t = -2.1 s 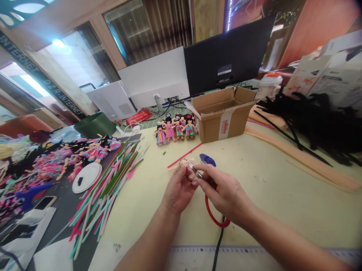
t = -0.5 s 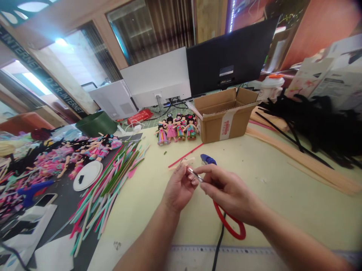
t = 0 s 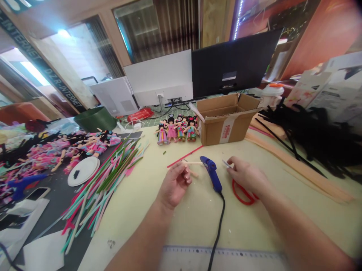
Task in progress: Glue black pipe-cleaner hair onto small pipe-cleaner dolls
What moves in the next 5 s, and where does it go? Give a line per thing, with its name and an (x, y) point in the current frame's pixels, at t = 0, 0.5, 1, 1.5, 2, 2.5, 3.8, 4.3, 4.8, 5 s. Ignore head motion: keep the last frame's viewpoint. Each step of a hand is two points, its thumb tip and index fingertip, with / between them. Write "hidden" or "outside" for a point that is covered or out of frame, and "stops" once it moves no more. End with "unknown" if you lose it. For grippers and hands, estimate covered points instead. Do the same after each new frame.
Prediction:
short beige pipe-cleaner piece: (193, 163) (198, 173) (196, 173) (194, 174) (194, 172) (193, 172) (193, 172) (195, 171) (199, 173) (200, 173)
left hand: (186, 165)/(185, 170) (196, 174)/(195, 177) (194, 170)/(193, 177) (193, 169)/(191, 175) (193, 169)/(191, 172) (193, 169)/(191, 172) (193, 170)/(192, 173) (196, 170)/(194, 170) (199, 172)/(197, 178) (200, 174)/(197, 179)
right hand: (229, 166)/(228, 164) (206, 177)/(204, 176) (204, 176)/(200, 178) (200, 178)/(194, 177) (200, 177)/(194, 177) (201, 178)/(194, 176) (200, 177)/(193, 174) (204, 173)/(198, 172) (208, 171)/(201, 174) (208, 171)/(201, 175)

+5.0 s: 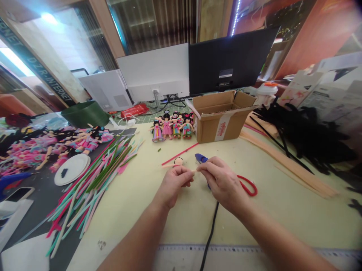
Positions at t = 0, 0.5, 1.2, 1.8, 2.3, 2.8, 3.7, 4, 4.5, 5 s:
red-handled scissors: (244, 184) (244, 184) (232, 186) (223, 191) (226, 191) (226, 210) (192, 190) (194, 191) (191, 190) (193, 192)
short beige pipe-cleaner piece: (195, 171) (193, 170) (191, 162) (189, 163) (190, 164) (185, 163) (178, 161) (187, 164) (188, 170) (190, 172)
left hand: (195, 171)/(192, 177) (192, 169)/(189, 174) (187, 166)/(186, 169) (186, 166)/(185, 168) (187, 167)/(185, 168) (182, 164)/(182, 166) (174, 158)/(172, 161) (181, 163)/(178, 167) (181, 168)/(178, 172) (183, 174)/(181, 176)
right hand: (203, 169)/(197, 172) (201, 170)/(195, 173) (237, 186)/(243, 186) (230, 188)/(233, 180) (232, 192)/(228, 180) (234, 218)/(229, 204) (192, 202)/(195, 184) (191, 200)/(190, 188) (190, 197)/(189, 193) (189, 193)/(196, 198)

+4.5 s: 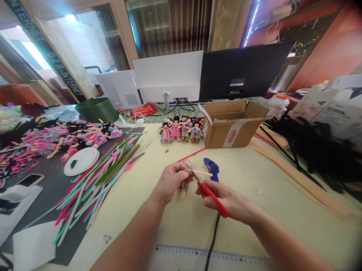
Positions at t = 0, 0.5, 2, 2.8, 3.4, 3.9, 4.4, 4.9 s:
red-handled scissors: (208, 193) (209, 196) (219, 209) (221, 215) (222, 216) (225, 219) (224, 211) (234, 223)
short beige pipe-cleaner piece: (200, 173) (201, 176) (205, 184) (210, 184) (212, 187) (213, 188) (214, 185) (212, 189)
left hand: (193, 171)/(189, 175) (194, 177)/(191, 178) (203, 184)/(197, 185) (205, 188)/(202, 188) (209, 195)/(205, 192) (210, 191)/(205, 192) (207, 189)/(204, 190) (210, 189)/(206, 191)
right hand: (201, 201)/(199, 196) (199, 197)/(205, 202) (206, 202)/(222, 213) (209, 207)/(222, 214) (212, 215)/(222, 214) (215, 217)/(219, 220) (215, 209)/(225, 207) (221, 221)/(229, 227)

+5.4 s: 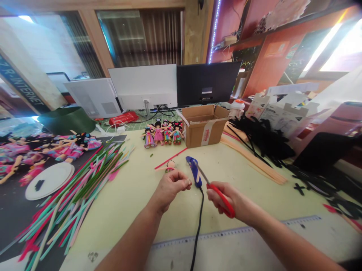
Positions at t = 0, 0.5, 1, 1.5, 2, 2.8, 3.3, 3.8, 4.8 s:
red-handled scissors: (217, 192) (233, 173) (229, 169) stops
short beige pipe-cleaner piece: (191, 183) (187, 178) (188, 176) (186, 175) stops
left hand: (191, 182)/(187, 183) (187, 174)/(185, 177) (188, 174)/(187, 178) (188, 173)/(186, 177) (187, 173)/(188, 177) (186, 172)/(186, 177) (187, 171)/(188, 177) (186, 172)/(186, 177) (184, 172)/(186, 177)
right hand: (205, 188)/(213, 198) (230, 173)/(236, 175) (196, 176)/(191, 172) (188, 175)/(184, 173) (190, 174)/(185, 174) (188, 174)/(185, 176) (189, 174)/(187, 177) (187, 173)/(187, 175) (189, 175)/(187, 178)

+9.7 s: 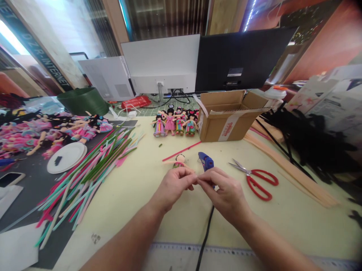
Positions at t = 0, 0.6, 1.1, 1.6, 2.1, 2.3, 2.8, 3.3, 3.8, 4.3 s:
left hand: (198, 175)/(196, 180) (197, 175)/(197, 178) (195, 171)/(200, 173) (197, 174)/(197, 177) (198, 175)/(195, 179) (199, 176)/(195, 180) (196, 173)/(194, 181) (185, 164)/(185, 170) stops
right hand: (200, 179)/(199, 183) (199, 174)/(198, 185) (200, 174)/(201, 183) (198, 175)/(200, 182) (200, 178)/(199, 178) (199, 180)/(197, 179) (200, 180)/(197, 183) (195, 187)/(194, 191) (249, 163)/(248, 167) (243, 171)/(246, 170)

